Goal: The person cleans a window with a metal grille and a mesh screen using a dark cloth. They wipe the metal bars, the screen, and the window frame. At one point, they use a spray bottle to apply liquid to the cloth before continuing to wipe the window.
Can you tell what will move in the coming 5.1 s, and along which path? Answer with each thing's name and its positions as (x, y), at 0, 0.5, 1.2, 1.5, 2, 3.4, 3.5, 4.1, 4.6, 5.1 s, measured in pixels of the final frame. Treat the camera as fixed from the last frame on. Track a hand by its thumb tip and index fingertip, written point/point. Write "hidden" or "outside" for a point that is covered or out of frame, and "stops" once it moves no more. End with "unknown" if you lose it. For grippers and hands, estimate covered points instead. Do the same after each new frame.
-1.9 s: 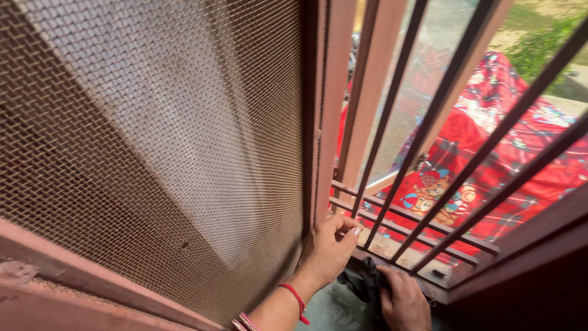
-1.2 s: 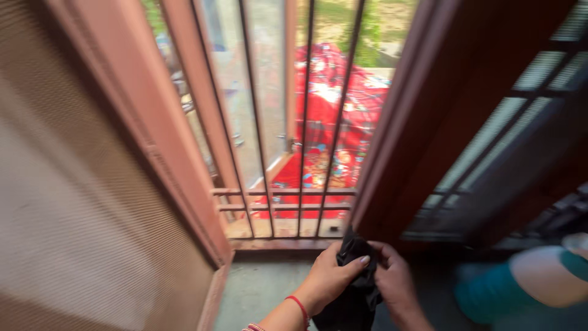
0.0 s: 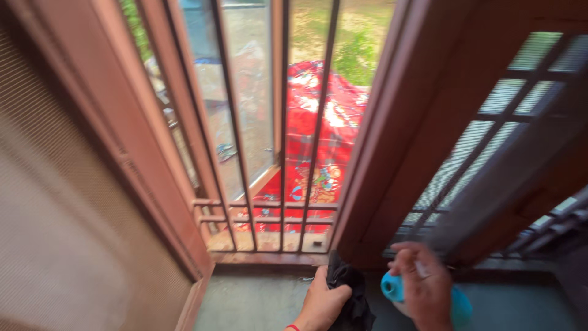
black cleaning cloth: (349, 296) (317, 310) (303, 316) (300, 316) (293, 316) (310, 309) (318, 309) (330, 311) (346, 301) (349, 297)
teal and white bottle: (430, 302) (386, 300) (371, 300) (368, 301) (358, 298) (381, 293) (388, 290) (465, 272) (485, 276) (510, 284)
left hand: (346, 287)/(340, 270) (315, 308)/(308, 295) (294, 313)/(282, 297) (293, 312)/(279, 295) (288, 315)/(274, 299) (308, 314)/(307, 287) (320, 313)/(326, 292) (351, 313)/(358, 306) (363, 307)/(371, 299) (366, 295)/(375, 292)
right hand: (404, 250)/(396, 249) (317, 271)/(321, 271) (297, 273)/(304, 274) (293, 278)/(300, 277) (283, 282)/(290, 280) (333, 247)/(328, 250) (358, 233)/(352, 236) (538, 202)/(509, 201) outside/(561, 216) outside

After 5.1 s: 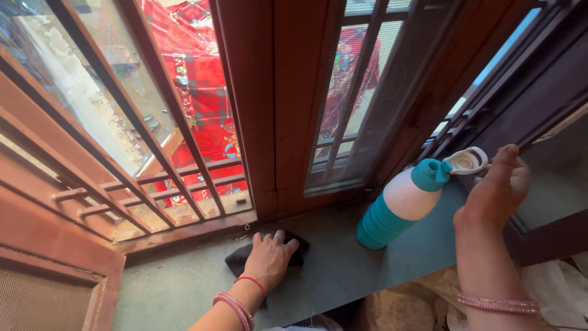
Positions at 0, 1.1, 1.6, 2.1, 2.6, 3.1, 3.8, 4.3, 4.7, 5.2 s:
black cleaning cloth: (266, 257) (190, 235) (28, 168) (101, 208) outside (101, 218) (132, 241) (142, 239) (109, 237) outside
left hand: (282, 252)/(293, 245) (169, 238)/(162, 230) (73, 240)/(71, 229) (74, 238)/(67, 226) (46, 241)/(52, 232) (62, 241)/(61, 232) (84, 265)/(85, 259) (77, 271)/(80, 264) (64, 290)/(70, 276) (55, 273)/(64, 258)
right hand: (515, 150)/(502, 151) (194, 226)/(198, 215) (16, 176)/(46, 133) (91, 210)/(114, 183) outside (103, 223)/(108, 188) (119, 236)/(139, 223) (134, 224)/(155, 207) (96, 220)/(127, 199) outside

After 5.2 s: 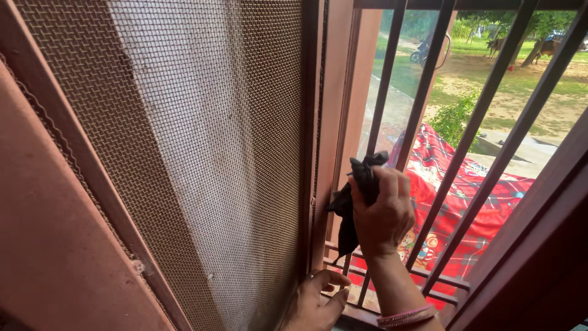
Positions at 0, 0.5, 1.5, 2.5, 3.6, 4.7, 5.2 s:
black cleaning cloth: (358, 191) (343, 272) (353, 316) (350, 315) (343, 308) (353, 330) outside
left hand: (346, 291)/(345, 282) (343, 311)/(342, 302) outside/(334, 330) outside (349, 324)/(345, 322) (339, 325)/(337, 323) (373, 323)/(365, 320)
right hand: (352, 177)/(374, 171) (341, 273)/(352, 262) (355, 315)/(361, 299) (366, 322)/(354, 297) (357, 315)/(346, 295) (368, 324)/(357, 309) (376, 329)/(385, 311)

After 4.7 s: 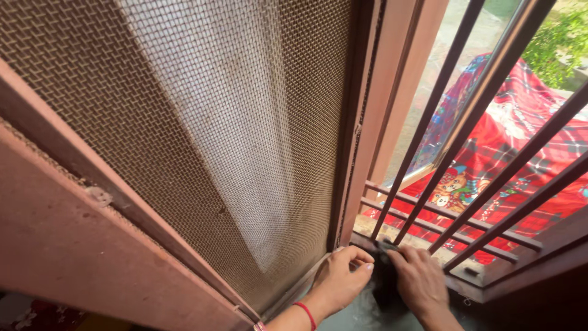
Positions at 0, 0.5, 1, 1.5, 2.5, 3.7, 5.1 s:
black cleaning cloth: (384, 271) (412, 284) (380, 254) (376, 260) (375, 257) (379, 250) (379, 256)
left hand: (370, 267)/(367, 264) (410, 269)/(400, 264) (389, 246)/(373, 230) (392, 258)/(390, 233) (393, 267)/(396, 243) (380, 246)/(373, 224) (379, 249)/(361, 231)
right hand: (401, 268)/(391, 251) (411, 274)/(425, 258) (426, 273)/(427, 263) (424, 261)/(423, 255) (421, 268)/(422, 260) (422, 271)/(424, 261) (417, 278)/(418, 264)

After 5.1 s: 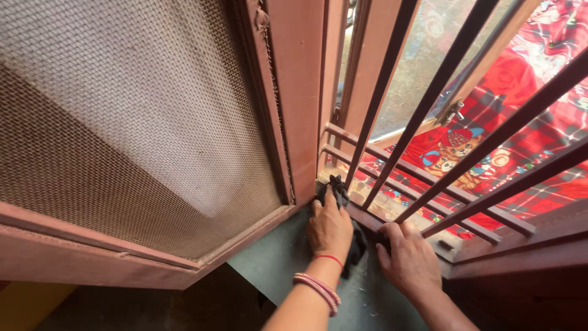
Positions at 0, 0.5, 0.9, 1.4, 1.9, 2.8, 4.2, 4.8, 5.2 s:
black cleaning cloth: (342, 216) (369, 241) (385, 265) (385, 253) (416, 281) (425, 259) (425, 281) (379, 295) (386, 249)
left hand: (343, 209)/(328, 186) (364, 241)/(364, 219) (388, 256)/(389, 229) (379, 251)/(379, 220) (426, 274)/(429, 254) (430, 255)/(431, 247) (435, 268)/(433, 264) (388, 318)/(401, 319) (372, 255)/(392, 246)
right hand: (378, 246)/(384, 231) (388, 243)/(386, 234) (421, 244)/(416, 235) (447, 251)/(439, 242) (470, 229)/(455, 219) (478, 231)/(456, 220) (481, 236)/(456, 221) (475, 236)/(454, 223) (473, 237)/(451, 225)

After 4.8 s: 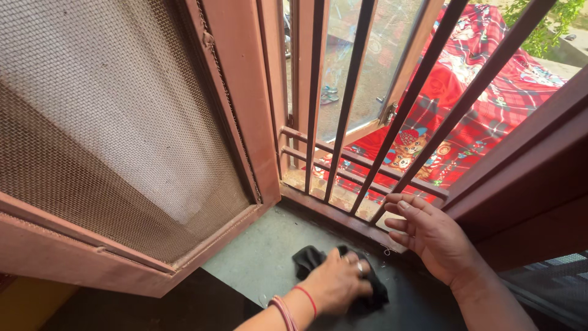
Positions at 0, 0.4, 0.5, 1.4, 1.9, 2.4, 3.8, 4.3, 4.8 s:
black cleaning cloth: (342, 274) (342, 230) (347, 214) (349, 181) (357, 187) (372, 209) (379, 159) (374, 151) (393, 131)
left hand: (351, 292)/(362, 291) (331, 237)/(346, 227) (336, 224)/(351, 209) (342, 192)/(344, 165) (358, 203)/(353, 168) (368, 200)/(368, 173) (308, 93)/(327, 108) (311, 134)/(329, 121) (392, 117)/(380, 77)
right hand: (404, 205)/(390, 199) (403, 206)/(388, 200) (404, 205)/(389, 200) (407, 209)/(390, 206) (404, 212)/(390, 209) (408, 204)/(394, 203) (361, 159)/(391, 152) (363, 145)/(411, 136) (426, 132)/(434, 116)

